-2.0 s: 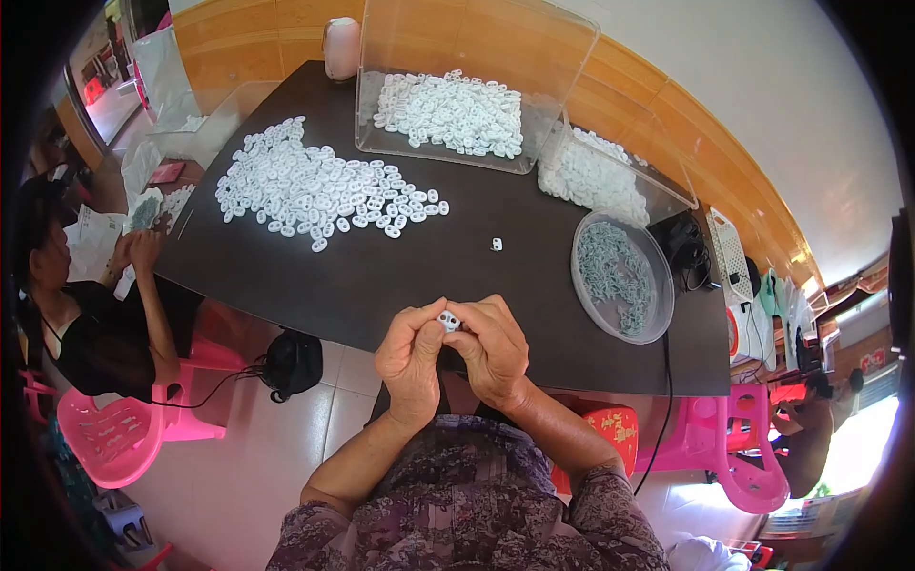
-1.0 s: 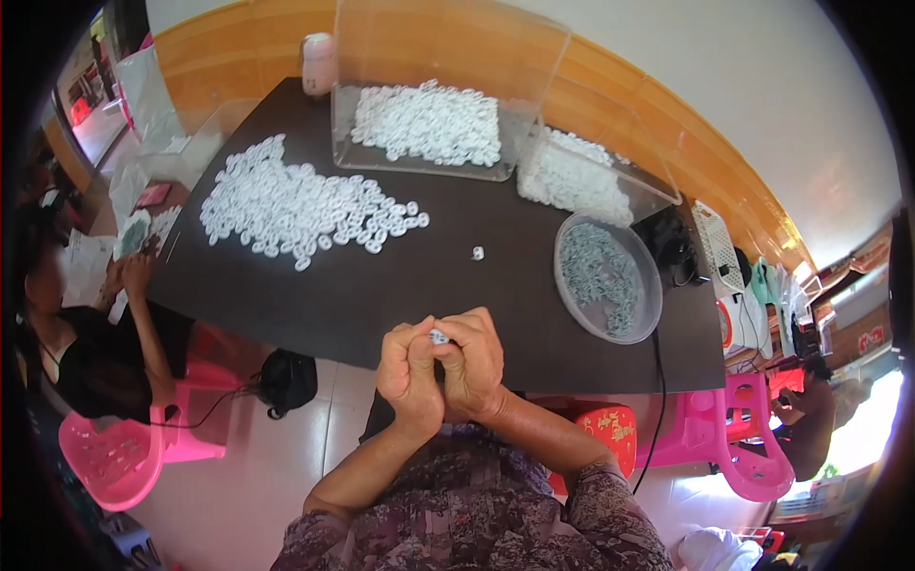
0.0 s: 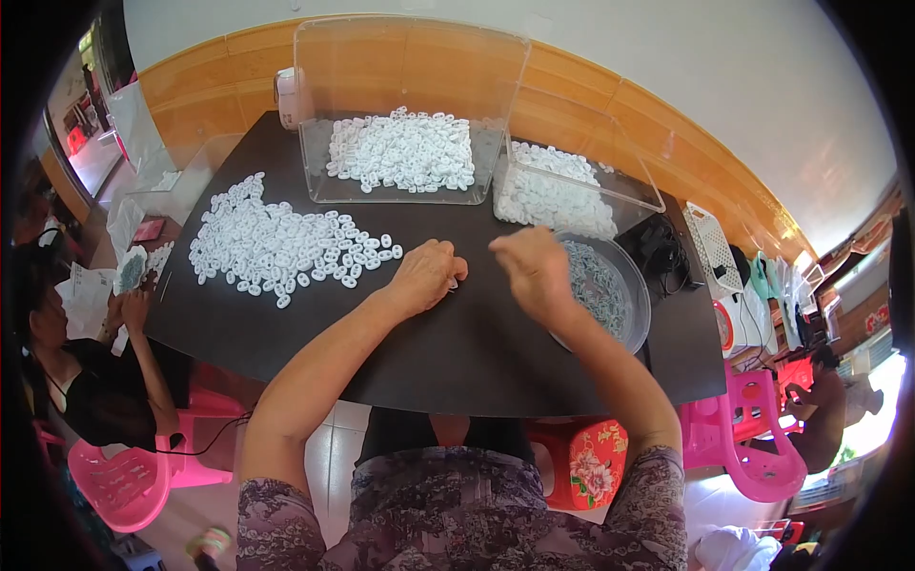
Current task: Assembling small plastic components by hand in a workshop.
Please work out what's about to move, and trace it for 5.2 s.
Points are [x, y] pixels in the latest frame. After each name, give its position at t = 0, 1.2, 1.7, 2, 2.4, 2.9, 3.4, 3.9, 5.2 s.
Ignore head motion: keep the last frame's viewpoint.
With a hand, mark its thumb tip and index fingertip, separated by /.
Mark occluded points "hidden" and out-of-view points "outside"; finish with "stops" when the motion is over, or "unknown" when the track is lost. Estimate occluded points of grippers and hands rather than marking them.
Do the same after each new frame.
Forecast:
white plastic buckle base: [453, 284] [414, 342] [426, 358] [424, 360] [420, 360] [406, 358] [396, 352] [398, 350] [387, 346]
small grey metal spring clip: hidden [431, 336] [436, 357] [433, 359] [426, 359] [413, 356] [406, 351] hidden hidden
left hand: [449, 278]/[457, 277] [409, 337]/[415, 331] [425, 353]/[429, 353] [423, 358]/[427, 356] [421, 361]/[420, 356] [408, 360]/[412, 355] [398, 354]/[403, 348] [398, 351]/[404, 347] [389, 347]/[394, 341]
right hand: [502, 254]/[499, 248] [438, 343]/[438, 333] [442, 362]/[444, 346] [437, 364]/[441, 349] [430, 364]/[434, 352] [420, 362]/[419, 350] [414, 355]/[412, 345] [414, 350]/[414, 349] [402, 339]/[405, 343]

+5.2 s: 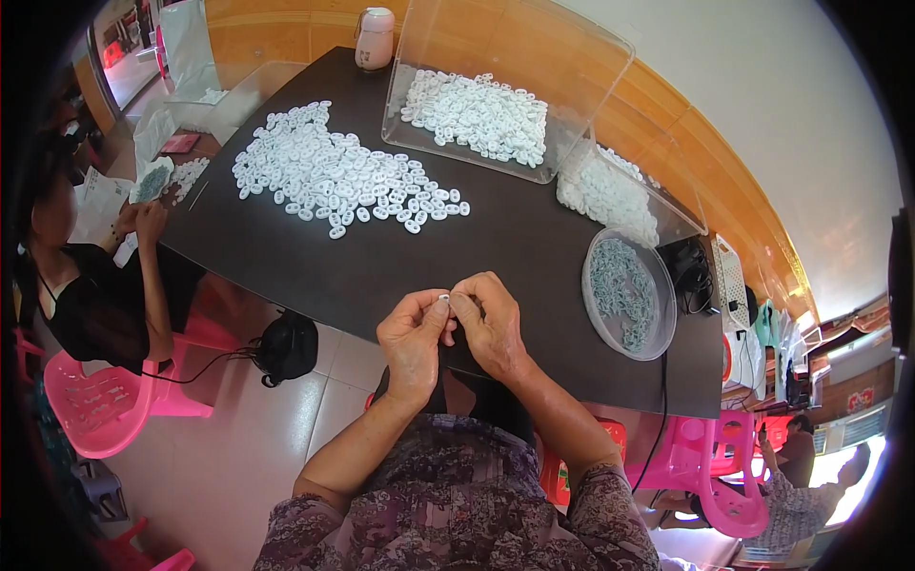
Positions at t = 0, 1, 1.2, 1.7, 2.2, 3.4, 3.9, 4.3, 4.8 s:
white plastic buckle base: [443, 298] [408, 282] [411, 283] [445, 297] [448, 303] [459, 307] [463, 311] [464, 316] [468, 324]
small grey metal spring clip: hidden [419, 282] [420, 282] [454, 294] [455, 302] hidden hidden hidden hidden
white oval plastic cover: hidden hidden [429, 255] [466, 285] [461, 293] [458, 298] [463, 306] [464, 312] [468, 321]
left hand: [443, 300]/[448, 296] [405, 284]/[408, 277] [408, 286]/[411, 276] [444, 299]/[448, 285] [449, 304]/[451, 295] [450, 301]/[454, 283] [450, 309]/[459, 294] [453, 315]/[460, 292] [459, 326]/[460, 302]
right hand: [458, 295]/[459, 300] [417, 235]/[420, 233] [436, 256]/[441, 252] [475, 282]/[468, 277] [472, 289]/[465, 284] [460, 322]/[461, 289] [462, 323]/[468, 296] [463, 330]/[469, 300] [461, 336]/[475, 308]

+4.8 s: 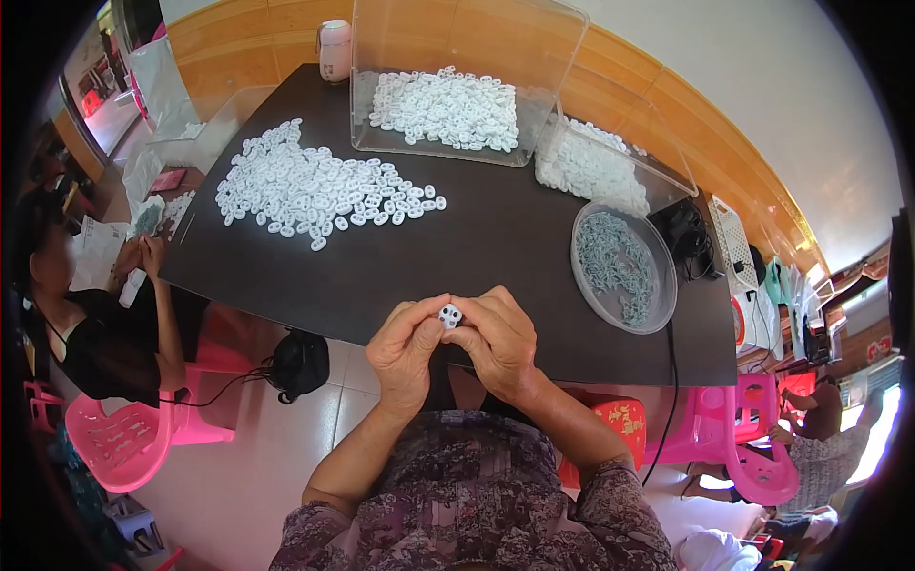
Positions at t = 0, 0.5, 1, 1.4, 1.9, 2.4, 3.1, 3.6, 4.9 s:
white plastic buckle base: [450, 317] [445, 320] [454, 329] [454, 323] [494, 266] hidden hidden hidden hidden
white oval plastic cover: [450, 314] [445, 319] [454, 327] [454, 321] [494, 266] hidden hidden hidden hidden
left hand: [441, 320]/[440, 296] [435, 323]/[439, 303] [446, 337]/[449, 311] [447, 327]/[450, 309] [459, 319]/[446, 277] [343, 416]/[346, 409] [329, 397]/[334, 392] [338, 360]/[342, 357] [336, 379]/[341, 377]
right hand: [446, 330]/[454, 300] [444, 334]/[453, 304] [451, 338]/[461, 312] [454, 328]/[461, 307] [500, 276]/[499, 266] [598, 254]/[591, 232] [549, 442]/[553, 449] [550, 448]/[553, 454] [493, 414]/[493, 419]

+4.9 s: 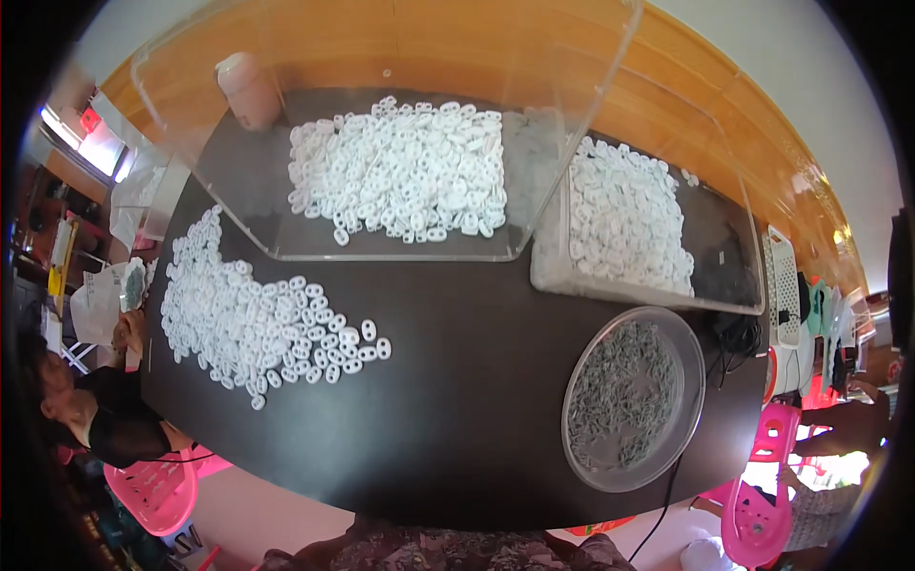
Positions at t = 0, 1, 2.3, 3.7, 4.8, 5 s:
left hand: [338, 425]/[342, 422] [345, 463]/[349, 460] [331, 459]/[336, 459] [249, 411]/[236, 401] [375, 388]/[364, 332] [415, 382]/[424, 329]
right hand: [502, 440]/[503, 443] [533, 439]/[534, 439] [524, 440]/[523, 440] [648, 395]/[647, 381] [558, 397]/[551, 386] [510, 356]/[502, 345]

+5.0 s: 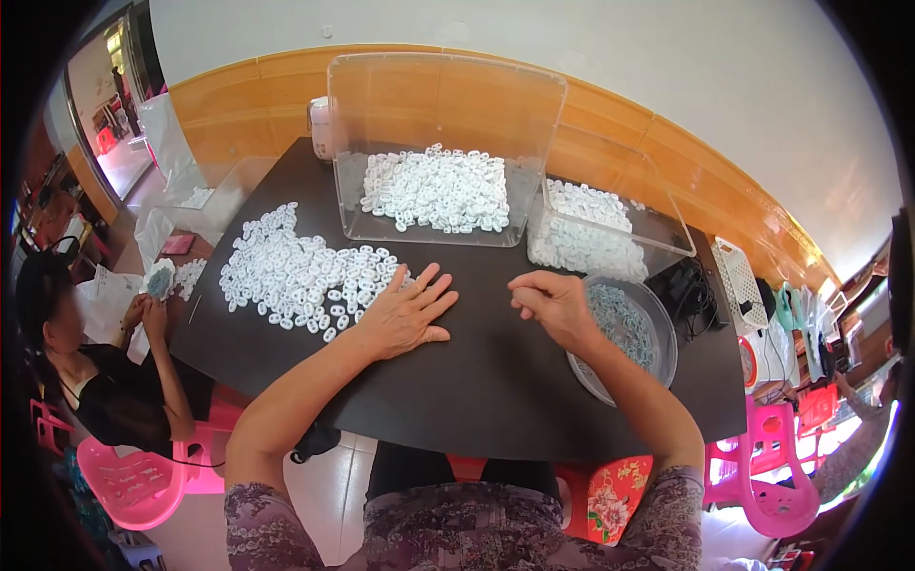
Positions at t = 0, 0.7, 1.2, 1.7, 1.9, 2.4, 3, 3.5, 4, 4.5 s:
handful of white oval plastic pieces: [435, 206] [440, 205] [456, 219] [474, 249] [479, 265] [481, 306] stops
left hand: [446, 339]/[454, 295] [424, 183]/[401, 166] [452, 196]/[435, 190] [470, 223]/[460, 209] [475, 238]/[467, 223] [462, 268]/[458, 251] [452, 261]/[452, 249] [460, 258]/[469, 251] [425, 334]/[427, 326] [420, 352]/[419, 341]
right hand: [519, 292]/[513, 289] [459, 189]/[473, 176] [458, 200]/[464, 189] [478, 219]/[479, 218] [482, 237]/[481, 231] [503, 264]/[496, 247] [500, 265]/[504, 264] [502, 268]/[499, 268] [537, 327]/[532, 318] [589, 343]/[589, 335]

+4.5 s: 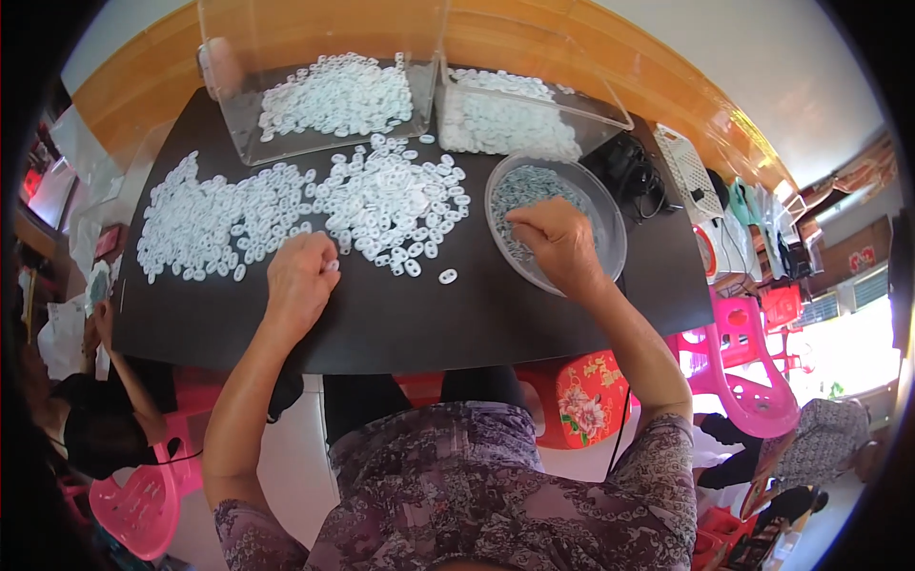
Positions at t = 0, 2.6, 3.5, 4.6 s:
left hand: [334, 271]/[328, 259] [356, 270]/[354, 270] [388, 268]/[393, 265] [392, 273]/[408, 265]
right hand: [517, 228]/[516, 219] [436, 260]/[430, 252] stops

